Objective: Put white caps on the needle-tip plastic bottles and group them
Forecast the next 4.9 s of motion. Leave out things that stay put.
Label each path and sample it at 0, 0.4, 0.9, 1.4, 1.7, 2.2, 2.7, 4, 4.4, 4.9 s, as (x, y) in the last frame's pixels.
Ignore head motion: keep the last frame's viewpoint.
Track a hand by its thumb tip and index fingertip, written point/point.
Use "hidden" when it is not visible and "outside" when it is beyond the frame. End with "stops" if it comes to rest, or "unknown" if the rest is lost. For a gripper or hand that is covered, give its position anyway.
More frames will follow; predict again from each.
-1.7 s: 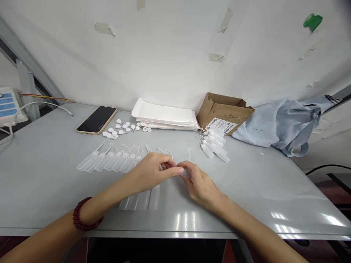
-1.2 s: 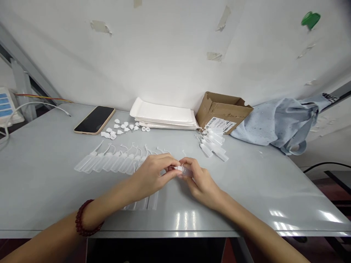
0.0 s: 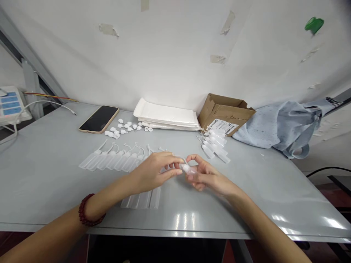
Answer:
translucent plastic bottle: (190, 171) (226, 142) hidden hidden hidden hidden hidden hidden hidden hidden
translucent plastic bottle: hidden (171, 166) (171, 166) (171, 166) (172, 166) (183, 164) (183, 165) (188, 165) (189, 167) (187, 171)
white needle-tip cap: (184, 167) (221, 137) hidden hidden hidden hidden hidden hidden hidden hidden
white needle-tip cap: hidden hidden (117, 132) (141, 136) (155, 141) (175, 151) (181, 155) (180, 164) (180, 162) (181, 166)
left hand: (180, 169)/(184, 166) (123, 128)/(122, 129) (120, 134)/(117, 137) (143, 137)/(142, 137) (158, 142)/(158, 145) (176, 151)/(176, 149) (181, 157)/(181, 154) (179, 166)/(183, 164) (181, 161)/(183, 159) (181, 165)/(184, 164)
right hand: (190, 176)/(189, 162) (222, 141)/(226, 135) (207, 147)/(210, 142) (166, 180)/(171, 156) (169, 176)/(171, 158) (183, 173)/(181, 152) (185, 172)/(181, 153) (183, 168)/(182, 153) (182, 169)/(185, 158) (179, 173)/(183, 161)

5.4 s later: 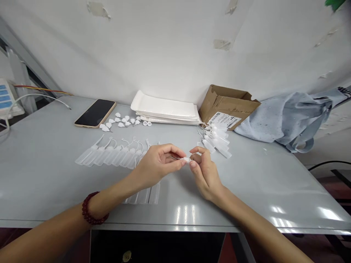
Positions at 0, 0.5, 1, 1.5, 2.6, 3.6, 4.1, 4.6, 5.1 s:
translucent plastic bottle: (192, 162) (192, 167) (191, 168) (193, 170) (191, 171) (190, 172) (194, 175) (215, 143) (224, 141)
white needle-tip cap: (186, 160) (187, 167) (186, 168) (187, 168) (185, 169) (186, 170) (188, 172) (208, 137) hidden
left hand: (187, 161)/(187, 158) (189, 167)/(188, 165) (188, 169)/(187, 170) (186, 170)/(190, 170) (186, 171)/(186, 172) (187, 169)/(186, 176) (185, 174)/(191, 177) (164, 142)/(168, 140) (118, 121)/(120, 121)
right hand: (190, 160)/(190, 155) (193, 161)/(196, 168) (192, 161)/(197, 165) (188, 152)/(190, 166) (187, 155)/(188, 162) (186, 154)/(188, 165) (181, 162)/(189, 171) (213, 135)/(216, 142) (221, 134)/(227, 137)

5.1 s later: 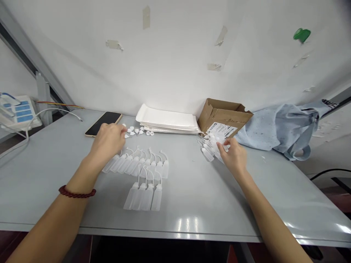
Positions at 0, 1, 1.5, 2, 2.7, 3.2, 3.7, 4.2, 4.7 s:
translucent plastic bottle: (157, 199) (157, 199) (159, 200) (192, 165) (188, 170) (186, 171) (188, 172) (184, 172) (187, 175)
white needle-tip cap: hidden (133, 139) (140, 136) (173, 155) (182, 162) (180, 166) (182, 166) (181, 168) (180, 171)
left hand: (125, 132)/(126, 131) (135, 140)/(133, 140) (145, 139)/(142, 134) (176, 154)/(177, 156) (184, 162)/(182, 160) (181, 167)/(183, 165) (182, 168)/(182, 165) (183, 165)/(175, 176) (180, 172)/(184, 172)
right hand: (219, 143)/(225, 146) (150, 229)/(158, 183) (155, 217)/(159, 186) (188, 172)/(190, 157) (184, 174)/(182, 160) (181, 175)/(185, 165) (181, 175)/(178, 171) (185, 173)/(179, 166) (178, 179)/(177, 166)

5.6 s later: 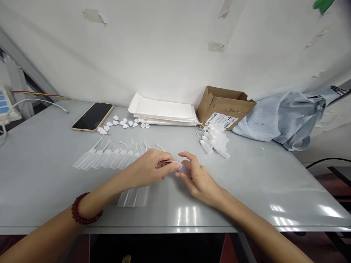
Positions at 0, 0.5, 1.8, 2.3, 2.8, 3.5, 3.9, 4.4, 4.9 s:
translucent plastic bottle: (185, 170) (187, 172) (198, 153) (214, 141) (214, 144) hidden hidden hidden hidden
translucent plastic bottle: (161, 164) (161, 164) (161, 164) (161, 164) (161, 164) (161, 164) (161, 164) (164, 163) (178, 156)
white needle-tip cap: (179, 167) (180, 170) (191, 150) (208, 136) (206, 139) hidden hidden hidden hidden
white needle-tip cap: hidden hidden hidden hidden hidden (108, 133) (124, 126) (159, 140) (169, 147)
left hand: (180, 164)/(171, 176) (180, 168)/(176, 177) (174, 155)/(176, 154) (128, 120)/(130, 122) (115, 122)/(116, 121) (106, 137)/(111, 134) (126, 129)/(127, 126) (163, 142)/(164, 141) (171, 144)/(171, 144)
right hand: (179, 174)/(178, 156) (178, 177)/(176, 161) (195, 152)/(193, 147) (209, 141)/(212, 135) (207, 143)/(209, 142) (190, 155)/(189, 156) (161, 177)/(163, 152) (165, 173)/(166, 156) (182, 167)/(175, 149)

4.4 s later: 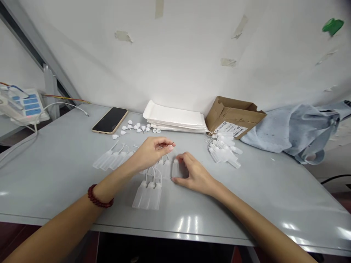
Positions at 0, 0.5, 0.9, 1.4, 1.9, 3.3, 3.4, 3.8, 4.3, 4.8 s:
translucent plastic bottle: (175, 169) (189, 163) (192, 161) (190, 163) (191, 166) (189, 165) (188, 164) (188, 166) (188, 165) (191, 170)
white needle-tip cap: (171, 145) (181, 153) (182, 153) (186, 157) (186, 160) (184, 163) (185, 161) (184, 163) (186, 161) (187, 166)
left hand: (175, 147)/(175, 147) (184, 150)/(183, 150) (182, 148)/(182, 149) (187, 154)/(186, 155) (189, 161)/(187, 158) (185, 166)/(187, 164) (187, 164)/(185, 164) (186, 163)/(184, 170) (187, 162)/(184, 168) (188, 168)/(186, 173)
right hand: (174, 178)/(176, 162) (192, 173)/(186, 155) (194, 172)/(187, 156) (192, 173)/(186, 156) (190, 173)/(187, 160) (188, 168)/(182, 161) (188, 167)/(182, 160) (190, 170)/(182, 163) (189, 169)/(183, 158) (189, 173)/(184, 155)

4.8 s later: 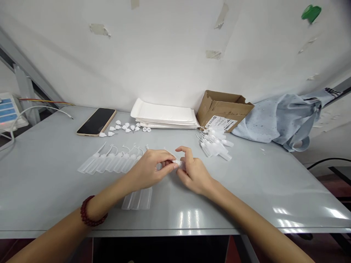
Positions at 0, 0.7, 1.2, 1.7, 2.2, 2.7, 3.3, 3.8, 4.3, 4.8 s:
translucent plastic bottle: (182, 166) (187, 165) (215, 134) hidden hidden hidden hidden hidden hidden hidden
translucent plastic bottle: (157, 168) (157, 168) (157, 168) (157, 168) (157, 168) (160, 167) (178, 155) (179, 158) (178, 161) (179, 161)
white needle-tip cap: (102, 134) (102, 134) (109, 135) (113, 135) (117, 136) (126, 139) (168, 150) (171, 152) (170, 157) (171, 160)
left hand: (177, 164)/(177, 169) (175, 161)/(177, 163) (106, 130)/(109, 128) (112, 135)/(113, 131) (115, 140)/(116, 138) (130, 141)/(127, 142) (172, 151)/(171, 149) (177, 154)/(175, 151) (173, 158)/(172, 158) (174, 162)/(176, 159)
right hand: (181, 169)/(175, 152) (184, 174)/(175, 161) (215, 136)/(218, 129) (182, 153)/(183, 144) (158, 182)/(157, 158) (159, 176)/(158, 157) (180, 167)/(175, 148) (180, 168)/(174, 151) (178, 168)/(173, 155) (177, 162)/(174, 157)

